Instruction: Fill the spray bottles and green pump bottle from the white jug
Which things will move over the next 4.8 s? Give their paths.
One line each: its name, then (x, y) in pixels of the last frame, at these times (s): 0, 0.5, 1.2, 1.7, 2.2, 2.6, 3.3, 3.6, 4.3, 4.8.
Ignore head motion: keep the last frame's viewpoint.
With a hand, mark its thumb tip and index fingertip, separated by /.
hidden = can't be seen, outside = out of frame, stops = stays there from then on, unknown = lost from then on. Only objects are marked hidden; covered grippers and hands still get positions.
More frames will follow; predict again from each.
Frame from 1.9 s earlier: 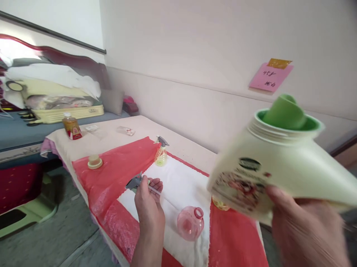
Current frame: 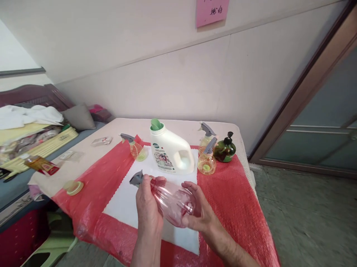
right hand: (184, 219)/(185, 186) (181, 223)/(185, 186) (199, 191)/(177, 200) (199, 193)/(177, 193) (177, 229)/(185, 187) (178, 228)/(185, 188) (189, 214)/(181, 194) (193, 192)/(177, 206) (190, 210)/(181, 194) (192, 205)/(180, 195)

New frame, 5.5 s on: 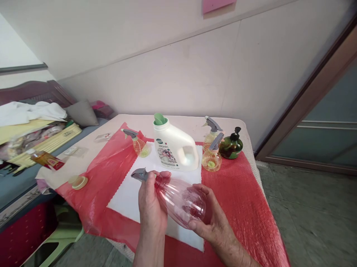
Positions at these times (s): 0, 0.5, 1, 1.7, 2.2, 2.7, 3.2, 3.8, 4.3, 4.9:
clear pink spray bottle: (182, 202) (183, 202) (183, 201) (182, 201) (183, 204) (186, 205) (181, 203) (192, 207) (235, 181) (237, 163)
grey and green trigger spray head: (141, 175) (143, 175) (142, 176) (142, 175) (144, 175) (145, 175) (142, 176) (163, 175) (263, 154) (239, 142)
left hand: (153, 172)/(157, 174) (153, 172)/(157, 176) (156, 172)/(159, 175) (155, 172)/(159, 176) (156, 172)/(159, 176) (158, 172)/(160, 176) (155, 172)/(158, 176) (169, 174)/(181, 180) (208, 192)/(200, 176) (209, 195)/(206, 184)
right hand: (189, 219)/(194, 188) (198, 203)/(191, 189) (202, 205)/(188, 185) (198, 207)/(188, 190) (203, 202)/(187, 192) (205, 193)/(186, 193) (197, 211)/(185, 192) (187, 235)/(189, 184) (230, 187)/(237, 163) (228, 165)/(246, 154)

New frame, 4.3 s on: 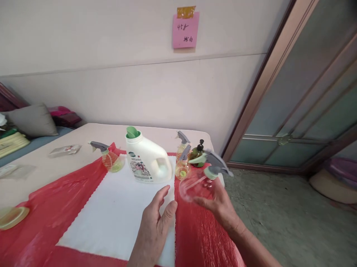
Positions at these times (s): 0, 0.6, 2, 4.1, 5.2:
clear pink spray bottle: (196, 188) (202, 171) (198, 172) stops
grey and green trigger spray head: (215, 163) (203, 152) stops
clear yellow spray bottle: (113, 162) (113, 162) (78, 173) (145, 231) (33, 212)
grey and green trigger spray head: (100, 147) (100, 147) (70, 158) (223, 155) (101, 208)
left hand: (175, 202)/(170, 187) (176, 204)/(175, 194) (85, 195)/(100, 195) (137, 241)/(155, 210) (73, 200)/(78, 184)
right hand: (193, 194)/(199, 172) (195, 173)/(208, 163) (89, 160)/(95, 157) (229, 160)/(216, 160) (139, 173)/(153, 160)

